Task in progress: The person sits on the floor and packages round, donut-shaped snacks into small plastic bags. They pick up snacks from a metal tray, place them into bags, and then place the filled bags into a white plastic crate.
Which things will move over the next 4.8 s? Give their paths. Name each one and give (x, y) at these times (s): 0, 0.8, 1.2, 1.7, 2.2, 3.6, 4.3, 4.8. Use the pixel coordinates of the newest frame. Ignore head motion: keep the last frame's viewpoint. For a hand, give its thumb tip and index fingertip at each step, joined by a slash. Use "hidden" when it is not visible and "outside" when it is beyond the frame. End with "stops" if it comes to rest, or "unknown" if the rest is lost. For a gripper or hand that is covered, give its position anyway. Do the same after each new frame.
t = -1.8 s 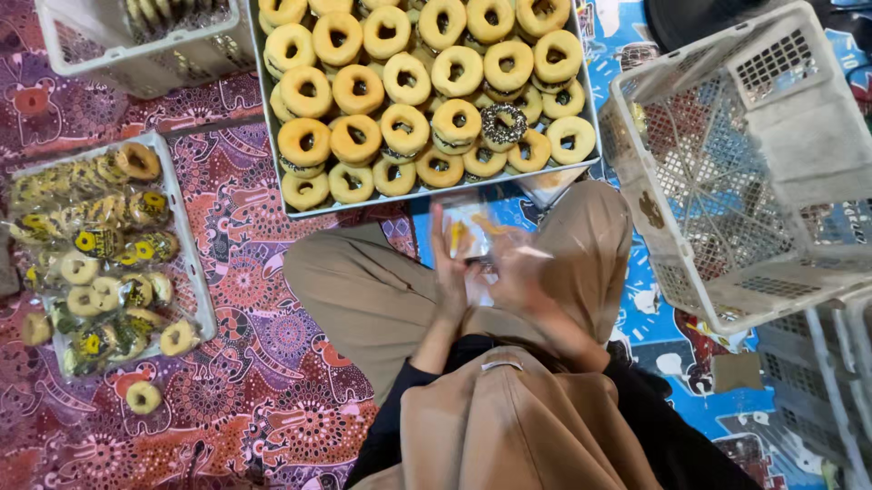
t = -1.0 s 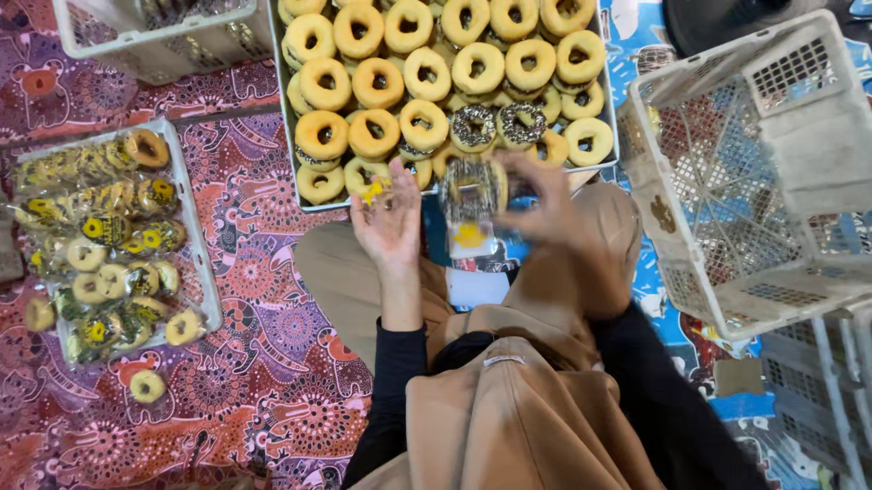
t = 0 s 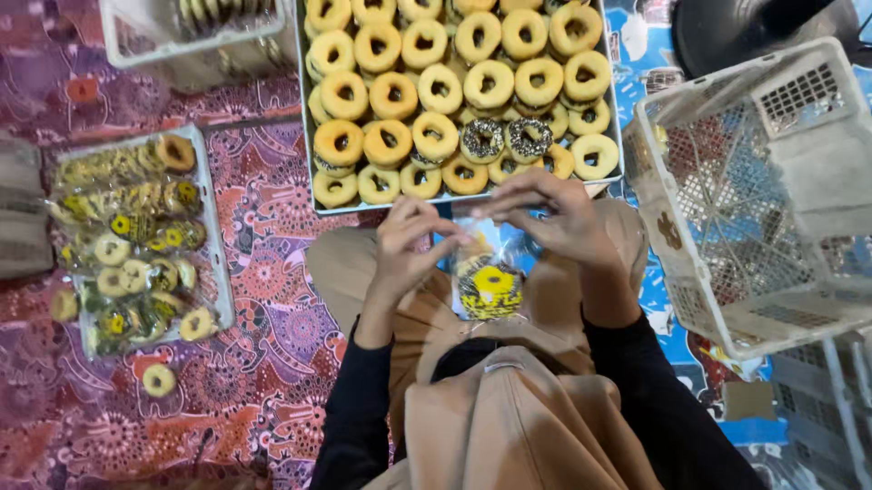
chocolate sprinkle donut: (488, 289) (428, 268) (406, 287) (427, 236) stops
chocolate sprinkle donut: (527, 137) (527, 137) (527, 137) (527, 137) (527, 137) (500, 272) (435, 270) (417, 264)
clear bag with yellow logo: (488, 274) (428, 260) (406, 290) (427, 236) stops
clear bag with yellow logo: hidden hidden hidden (471, 243) (478, 260) (502, 259) (437, 261) (417, 267)
left hand: (460, 241)/(452, 228) (402, 211)/(403, 210) (390, 288)/(386, 293) (458, 211)/(450, 205) (444, 234)/(451, 223) (471, 237)/(466, 227) (419, 217)/(421, 220) (403, 258)/(395, 267)
right hand: (496, 214)/(496, 190) (497, 265)/(483, 232) (426, 280)/(426, 281) (465, 222)/(459, 212) (468, 310)/(469, 267) (507, 222)/(501, 206) (482, 273)/(470, 226) (449, 254)/(446, 250)

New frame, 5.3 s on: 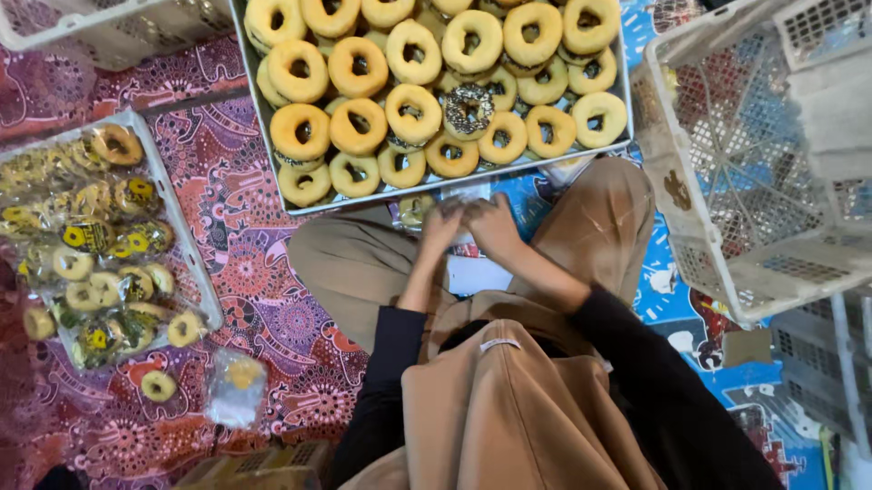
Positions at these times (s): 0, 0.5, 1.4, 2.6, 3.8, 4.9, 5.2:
chocolate sprinkle donut: (467, 109) (467, 109) (467, 109) (450, 237) (474, 244) (410, 254) (423, 213)
clear bag with yellow logo: (466, 207) (477, 236) (494, 232) (392, 184) (470, 237) (411, 256) (423, 213)
left hand: (471, 201)/(467, 204) (501, 239)/(488, 233) (503, 236)/(485, 206) (350, 185)/(369, 156) (473, 251)/(463, 246) (400, 247)/(390, 254) (431, 175)/(407, 171)
right hand: (465, 222)/(461, 218) (484, 260)/(473, 256) (503, 252)/(500, 245) (464, 253)/(473, 215) (493, 238)/(485, 228) (424, 251)/(425, 257) (410, 197)/(428, 204)

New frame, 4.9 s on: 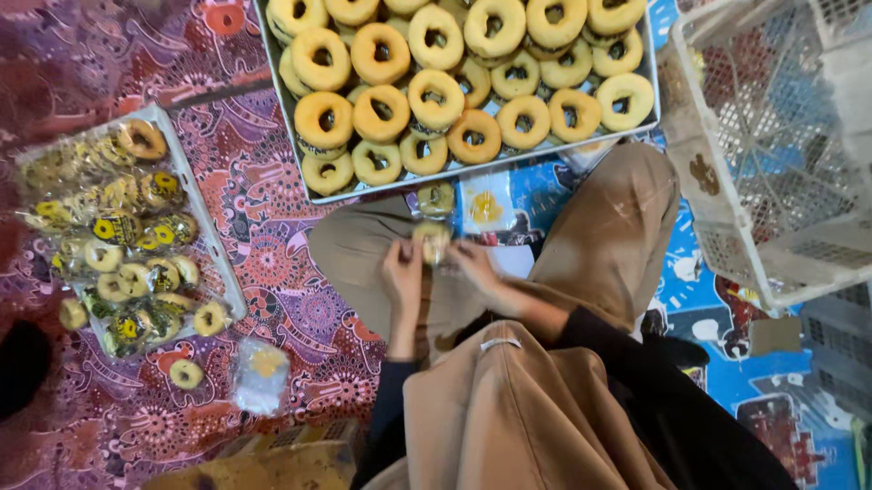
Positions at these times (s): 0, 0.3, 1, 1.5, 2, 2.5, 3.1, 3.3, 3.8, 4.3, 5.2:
chocolate sprinkle donut: (431, 242) (442, 202) hidden hidden hidden hidden hidden hidden hidden hidden hidden
chocolate sprinkle donut: (435, 99) (435, 99) (435, 99) (435, 99) (435, 99) (435, 99) (435, 99) (435, 99) (449, 90) (444, 210) (432, 240)
clear bag with yellow logo: (431, 245) (442, 202) hidden hidden hidden hidden hidden hidden hidden hidden hidden
clear bag with yellow logo: hidden hidden hidden hidden (483, 206) (513, 222) (490, 172) (450, 169) (365, 185) (437, 203) (478, 248)
left hand: (420, 236)/(410, 244) (451, 164)/(425, 160) (596, 235)/(591, 203) (472, 221)/(467, 207) (437, 218)/(426, 206) (520, 210)/(526, 201) (544, 229)/(559, 194) (437, 179)/(437, 161) (323, 185)/(335, 169) (397, 201)/(405, 173) (470, 256)/(464, 249)
right hand: (443, 240)/(444, 246) (429, 186)/(447, 193) (734, 99)/(800, 88) (729, 20)/(767, 18) (470, 200)/(477, 181) (519, 246)/(508, 236) (513, 202)/(495, 173) (461, 224)/(443, 169) (442, 117)/(460, 72) (465, 239)/(469, 195) (497, 254)/(488, 242)

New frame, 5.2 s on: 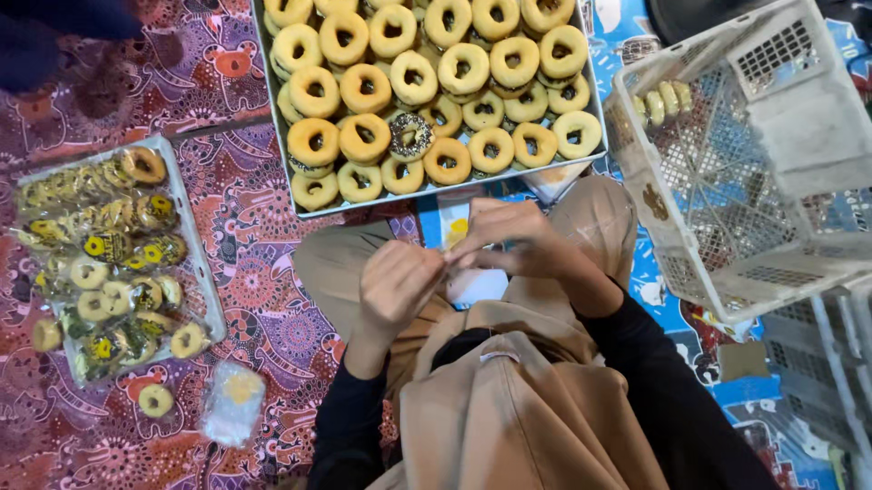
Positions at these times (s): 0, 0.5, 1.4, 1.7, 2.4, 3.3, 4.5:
chocolate sprinkle donut: (410, 255) (405, 270) (409, 238) (410, 229) stops
chocolate sprinkle donut: (364, 137) (364, 137) (364, 137) (364, 137) (365, 136) hidden (392, 285)
clear bag with yellow logo: (450, 256) (405, 263) (409, 237) (410, 229) stops
clear bag with yellow logo: hidden hidden (455, 234) (483, 234) (320, 230) (425, 242) (394, 289)
left hand: (444, 266)/(437, 257) (386, 230)/(389, 229) (441, 209)/(424, 205) (509, 255)/(513, 240) (281, 233)/(309, 211) (395, 220)/(399, 202) (377, 282)/(374, 289)
right hand: (467, 262)/(459, 249) (505, 259)/(497, 229) (456, 227)/(451, 217) (499, 266)/(486, 247) (381, 171)/(372, 116) (441, 263)/(431, 253) (405, 276)/(408, 288)

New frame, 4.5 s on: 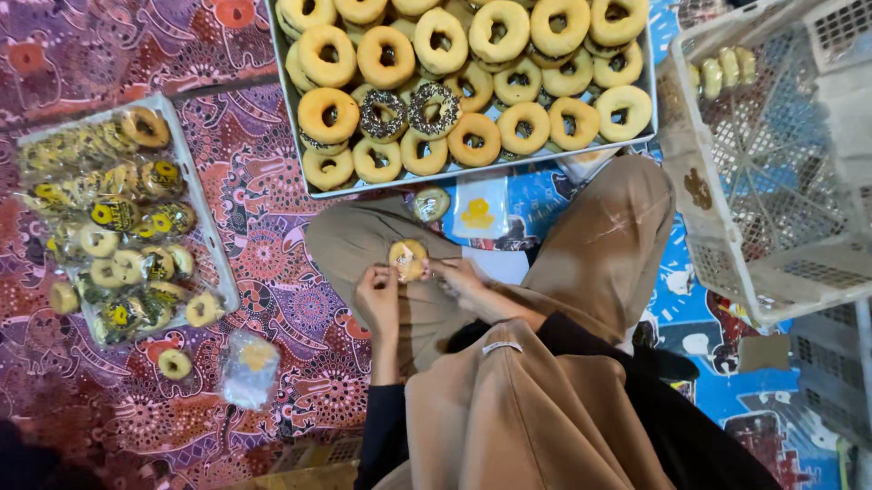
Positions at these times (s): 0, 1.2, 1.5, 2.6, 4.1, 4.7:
chocolate sprinkle donut: (407, 260) (422, 215) (426, 201) hidden hidden hidden
chocolate sprinkle donut: (433, 110) (433, 110) (440, 112) (466, 247) (438, 203) hidden
clear bag with yellow logo: (409, 263) (422, 216) (426, 201) hidden hidden hidden
clear bag with yellow logo: (478, 208) (374, 202) (349, 182) (454, 219) (436, 209) hidden
left hand: (392, 257)/(388, 264) (325, 190)/(322, 178) (306, 185)/(314, 170) (451, 234)/(440, 230) (458, 190)/(438, 161) (451, 315)/(407, 231)
right hand: (421, 250)/(423, 262) (420, 192)/(444, 146) (437, 145)/(465, 97) (479, 223)/(472, 210) (420, 195)/(435, 195) (438, 297)/(444, 248)

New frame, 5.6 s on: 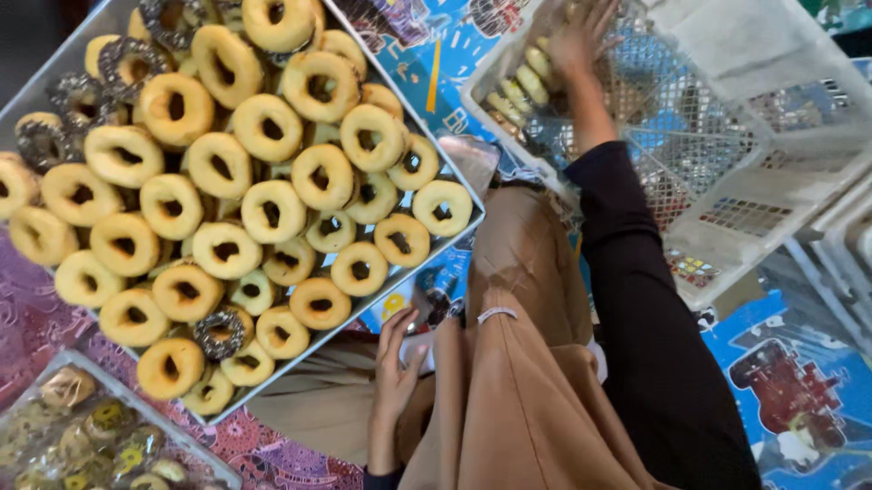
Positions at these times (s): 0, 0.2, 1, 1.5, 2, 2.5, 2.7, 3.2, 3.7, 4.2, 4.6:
chocolate sprinkle donut: (170, 367) (170, 367) (170, 367) (170, 367) (182, 333) (304, 409) (248, 414) (348, 478) outside outside outside
clear bag with yellow logo: hidden hidden (400, 302) (417, 315) (234, 395) (299, 352) (265, 366) (366, 407) (377, 432) (355, 424) (316, 441)
left hand: (424, 344)/(413, 314) (410, 345)/(397, 322) (362, 294)/(350, 282) (423, 385)/(389, 358) (196, 433)/(194, 414) (275, 364)/(255, 340) (246, 394)/(226, 349) (319, 374)/(293, 373) (372, 433)/(338, 427) (342, 469)/(325, 469) (337, 461)/(326, 462)

